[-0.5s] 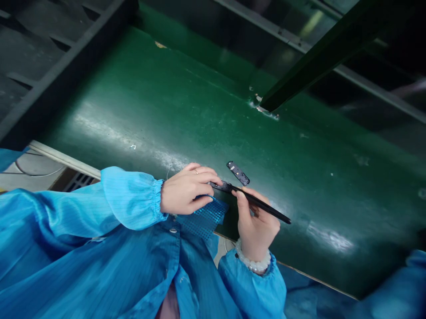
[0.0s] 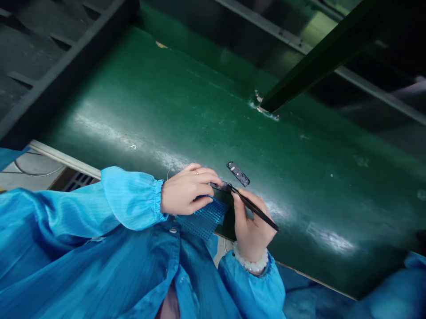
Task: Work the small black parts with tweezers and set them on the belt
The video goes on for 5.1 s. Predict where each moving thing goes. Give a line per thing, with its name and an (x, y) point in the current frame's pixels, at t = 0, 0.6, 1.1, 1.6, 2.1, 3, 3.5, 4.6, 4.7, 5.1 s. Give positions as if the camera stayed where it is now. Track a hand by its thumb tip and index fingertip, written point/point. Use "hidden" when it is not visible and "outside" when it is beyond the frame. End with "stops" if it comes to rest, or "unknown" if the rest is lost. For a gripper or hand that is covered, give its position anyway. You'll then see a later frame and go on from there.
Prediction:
black tweezers: (255, 209) (256, 211) (255, 210) (257, 210) (234, 194) (286, 197) (292, 227) (254, 223) (254, 223) (260, 227)
small black oblong part: (220, 187) (220, 186) (220, 186) (220, 186) (213, 182) (260, 172) (239, 173) stops
small black oblong part: hidden hidden hidden hidden hidden (216, 191) (209, 186) stops
left hand: (213, 197)/(209, 202) (212, 196)/(209, 201) (212, 196)/(209, 201) (212, 195)/(209, 200) (211, 193)/(208, 193) (210, 201)/(208, 203) (210, 208)/(208, 209) (213, 207)/(216, 198) (215, 210)/(217, 198) (212, 200)/(213, 197)
right hand: (236, 197)/(236, 193) (235, 198)/(236, 193) (236, 199)/(237, 193) (235, 198)/(236, 194) (223, 192)/(218, 188) (262, 186)/(276, 182) (280, 212)/(285, 198) (236, 213)/(238, 203) (237, 215)/(239, 204) (240, 217)/(242, 207)

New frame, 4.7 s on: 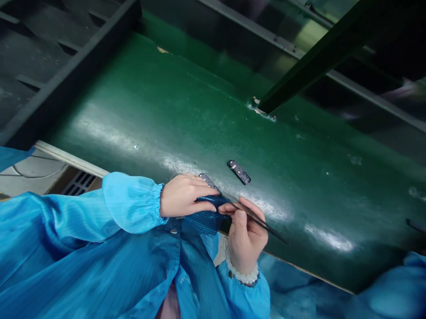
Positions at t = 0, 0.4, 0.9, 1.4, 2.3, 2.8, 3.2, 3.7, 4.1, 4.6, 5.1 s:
black tweezers: (254, 218) (260, 222) (254, 218) (252, 214) (256, 206) (254, 209) (251, 209) (250, 210) (246, 214) (240, 222) (239, 223)
blue sticker sheet: (204, 217) (206, 212) (203, 213) (202, 213) (191, 221) (199, 231) stops
left hand: (217, 207)/(218, 196) (214, 197)/(215, 195) (212, 196)/(212, 197) (210, 198)/(212, 200) (202, 202)/(199, 203) (206, 209)/(202, 206) stops
right hand: (238, 211)/(240, 201) (241, 213)/(242, 204) (229, 210)/(230, 202) (228, 205)/(226, 200) (234, 198)/(234, 196) (231, 200)/(230, 197) (230, 199)/(229, 196) (230, 199)/(226, 197) (226, 202)/(226, 198) (221, 205)/(222, 200) (220, 205)/(222, 199)

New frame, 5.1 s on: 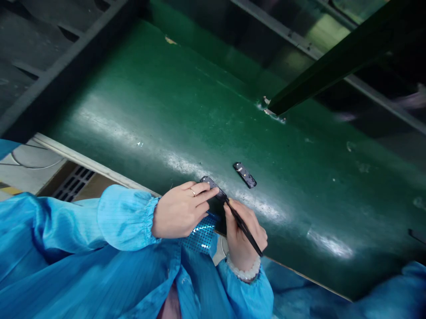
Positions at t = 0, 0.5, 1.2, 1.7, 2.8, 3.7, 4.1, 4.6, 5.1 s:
black tweezers: (244, 229) (244, 229) (247, 225) (247, 226) (246, 210) (260, 215) (254, 220) (247, 213) (257, 212)
blue sticker sheet: (202, 234) (202, 234) (202, 234) (202, 233) (197, 217) (200, 211) (198, 210) (194, 214) (194, 216)
small black oblong part: (214, 188) (214, 188) (214, 188) (214, 188) (226, 191) (245, 173) stops
small black oblong part: hidden hidden hidden hidden (206, 181) (213, 186) stops
left hand: (210, 212)/(205, 208) (211, 211)/(205, 207) (210, 212)/(205, 208) (209, 211)/(205, 207) (207, 196)/(203, 196) (208, 199)/(212, 191) (208, 197)/(209, 195) (210, 198)/(207, 200) (212, 202)/(206, 199)
right hand: (225, 208)/(227, 203) (225, 209)/(226, 203) (228, 208)/(229, 204) (227, 210)/(229, 205) (232, 201)/(238, 194) (246, 209)/(239, 198) (226, 210)/(228, 204) (222, 207)/(221, 201) (232, 203)/(233, 198)

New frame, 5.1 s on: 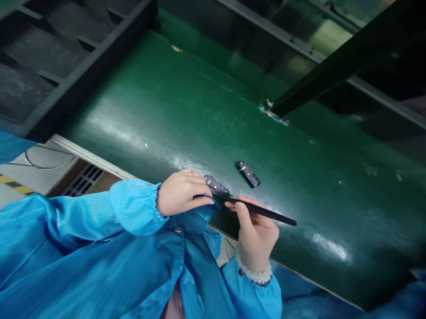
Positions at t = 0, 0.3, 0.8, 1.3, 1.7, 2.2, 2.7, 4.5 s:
black tweezers: (261, 211) (261, 202) (260, 202) (260, 202) (258, 205) (253, 216) (238, 202) (364, 186)
blue sticker sheet: (198, 214) (199, 219) (199, 219) (199, 220) (199, 220) (199, 220) (201, 217) (202, 192)
small pile of black parts: (248, 175) (248, 175) (248, 175) (248, 175) (248, 175) (248, 175) (248, 175) (411, 188)
left hand: (216, 200)/(210, 199) (215, 203)/(211, 199) (215, 201)/(211, 199) (215, 201)/(211, 198) (215, 201)/(212, 196) (215, 201)/(211, 198) (213, 204)/(211, 202) (207, 174)/(207, 173)
right hand: (236, 202)/(236, 198) (239, 195)/(240, 192) (238, 194)/(239, 192) (238, 194)/(239, 192) (236, 197)/(236, 194) (233, 205)/(236, 198) (227, 200)/(231, 184) (354, 170)/(359, 164)

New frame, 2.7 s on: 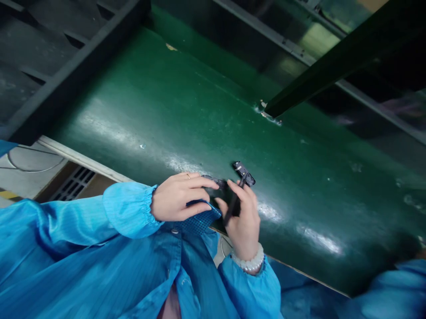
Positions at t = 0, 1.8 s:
black tweezers: (234, 202) (349, 183)
blue sticker sheet: (198, 218) (199, 193)
small pile of black parts: (244, 175) (386, 183)
left hand: (210, 205)/(208, 202) (203, 175)/(204, 174)
right hand: (223, 200)/(227, 185) (341, 168)/(345, 162)

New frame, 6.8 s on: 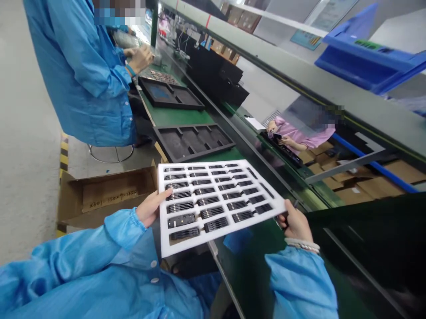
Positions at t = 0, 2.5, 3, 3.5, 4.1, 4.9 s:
black tweezers: (282, 219) (266, 296) (258, 284) (267, 293) (280, 306) outside
white foam tray of parts: (216, 202) (200, 155) stops
stack of black oblong parts: (182, 220) (169, 163) (171, 165) (209, 177) (263, 273) (262, 265)
left hand: (175, 190)/(177, 188) (166, 169)/(158, 166) (172, 169)/(165, 167) (208, 178)/(204, 177) (259, 276)/(269, 261) (238, 239)/(236, 235)
right hand: (283, 195)/(284, 208) (260, 279)/(250, 272) (250, 269)/(243, 264) (258, 275)/(251, 269) (265, 282)/(269, 276) outside/(294, 316)

